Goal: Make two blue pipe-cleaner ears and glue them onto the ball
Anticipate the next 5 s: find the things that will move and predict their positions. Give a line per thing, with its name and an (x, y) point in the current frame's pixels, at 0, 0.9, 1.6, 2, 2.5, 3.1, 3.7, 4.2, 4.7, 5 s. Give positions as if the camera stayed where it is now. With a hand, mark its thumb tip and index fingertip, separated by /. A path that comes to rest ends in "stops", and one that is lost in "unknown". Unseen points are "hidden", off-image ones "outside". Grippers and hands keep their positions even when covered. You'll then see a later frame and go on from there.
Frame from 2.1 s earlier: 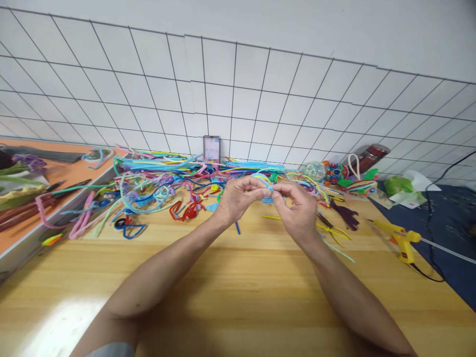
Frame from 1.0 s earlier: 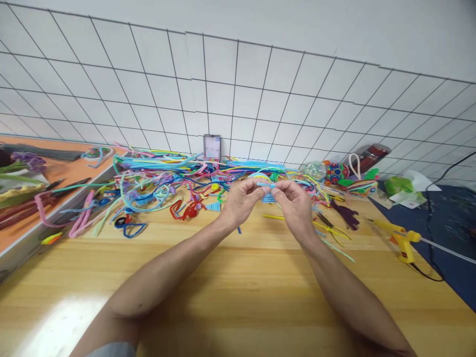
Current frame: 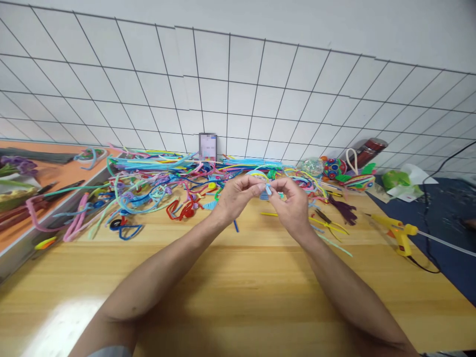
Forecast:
left hand: (271, 185)/(265, 189) (272, 187)/(266, 190) (272, 185)/(266, 192) (265, 185)/(267, 189) (264, 186)/(267, 191) (269, 184)/(263, 189) (263, 190)/(272, 191) (266, 195)/(255, 192) (268, 189)/(259, 193) (265, 187)/(257, 192)
right hand: (267, 189)/(268, 189) (266, 189)/(268, 185) (271, 180)/(277, 180) (269, 186)/(266, 184) (269, 188)/(262, 184) (269, 188)/(264, 187) (271, 187)/(266, 187) (265, 192)/(254, 192) (264, 188)/(263, 181) (262, 188)/(262, 192)

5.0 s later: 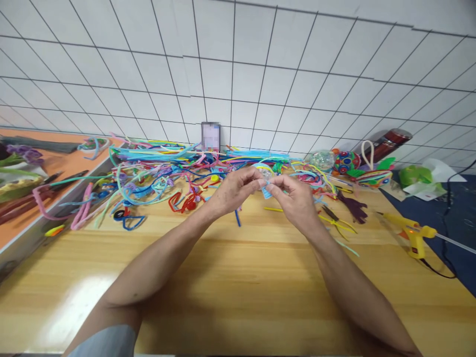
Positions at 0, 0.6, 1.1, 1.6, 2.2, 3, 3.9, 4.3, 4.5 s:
light blue triangular pipe-cleaner ear: (266, 190) (268, 187) (268, 217) (267, 235) (260, 241) (260, 236) (263, 236) (262, 237) (258, 238)
left hand: (270, 183)/(261, 188) (259, 177)/(259, 185) (265, 206)/(254, 212) (268, 226)/(254, 233) (263, 230)/(259, 228) (255, 222)/(256, 233) (266, 243)/(257, 249) (219, 197)/(221, 195) (211, 199)/(209, 195)
right hand: (266, 184)/(266, 188) (264, 184)/(267, 185) (277, 205)/(266, 210) (267, 236)/(268, 233) (261, 241)/(264, 243) (261, 238)/(262, 243) (262, 237)/(264, 243) (262, 234)/(265, 239) (259, 236)/(261, 240)

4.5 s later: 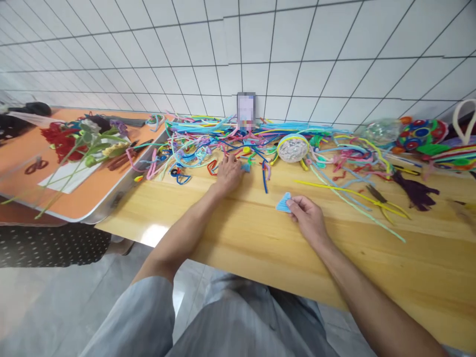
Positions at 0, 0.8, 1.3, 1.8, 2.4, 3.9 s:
light blue triangular pipe-cleaner ear: (284, 203) (295, 193) (287, 198) (286, 197) (285, 202) (298, 200)
light blue triangular pipe-cleaner ear: (245, 168) (280, 195) (283, 197) (282, 203) (282, 204) (292, 200)
left hand: (242, 168)/(241, 165) (276, 198)/(276, 196) (287, 207)/(288, 204) (287, 198)/(290, 201) (290, 219)/(296, 201) (292, 199)/(286, 207)
right hand: (285, 200)/(287, 207) (298, 196)/(299, 196) (291, 198)/(289, 198) (290, 199)/(290, 199) (288, 202)/(290, 201) (297, 206)/(297, 190)

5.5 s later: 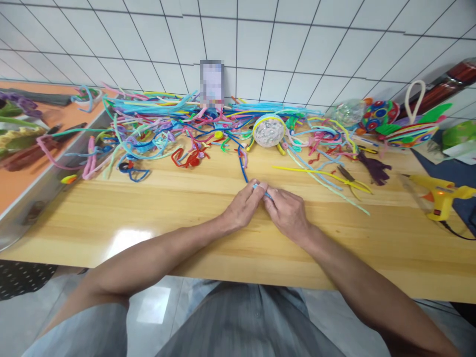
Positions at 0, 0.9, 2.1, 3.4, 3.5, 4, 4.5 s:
light blue triangular pipe-cleaner ear: (266, 193) (268, 182) (270, 160) (261, 119) (262, 120) (262, 128) (263, 129)
light blue triangular pipe-cleaner ear: (258, 186) (267, 184) (269, 193) stops
left hand: (267, 183)/(262, 197) (266, 179)/(266, 181) (267, 176)/(271, 169) (260, 138)/(257, 132) (260, 140)/(259, 136) (259, 146)/(259, 145) (259, 146)/(260, 145)
right hand: (265, 197)/(259, 193) (270, 185)/(266, 189) (275, 172)/(263, 155) (268, 137)/(258, 122) (269, 136)/(257, 124) (268, 145)/(260, 136) (268, 138)/(271, 125)

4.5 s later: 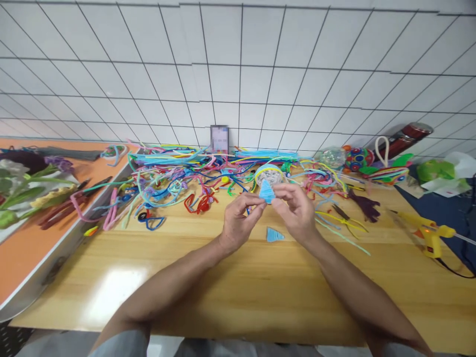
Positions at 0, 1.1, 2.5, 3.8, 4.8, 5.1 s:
light blue triangular pipe-cleaner ear: (266, 191) (278, 219) (273, 218) hidden (287, 209) (288, 166)
light blue triangular pipe-cleaner ear: (274, 235) (275, 235) (271, 220) (274, 225) (264, 205) (259, 164)
left hand: (264, 206)/(266, 205) (272, 242)/(272, 233) (275, 219)/(266, 218) (279, 231)/(273, 228) (263, 206)/(258, 209) (259, 168)/(256, 171)
right hand: (271, 199)/(272, 189) (288, 218)/(288, 219) (274, 227)/(278, 218) unknown

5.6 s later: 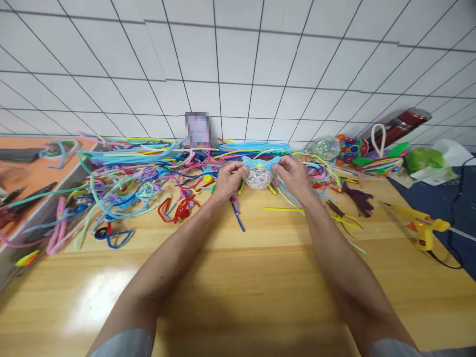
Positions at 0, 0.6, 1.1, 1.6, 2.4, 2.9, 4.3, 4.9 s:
light blue triangular pipe-cleaner ear: (271, 162) (272, 163) (272, 163) (271, 163) (273, 166) (271, 163) (273, 161) (262, 166)
left hand: (248, 166)/(245, 169) (250, 168)/(244, 173) (248, 169)/(244, 173) (250, 168)/(244, 173) (249, 168)/(245, 173) (251, 168)/(245, 174) (254, 167)/(246, 173) (264, 172)/(259, 176)
right hand: (274, 165)/(278, 171) (274, 166)/(279, 170) (273, 166)/(277, 170) (273, 166)/(278, 170) (273, 169)/(274, 164) (272, 165)/(276, 167) (273, 163)/(280, 169) (265, 168)/(266, 169)

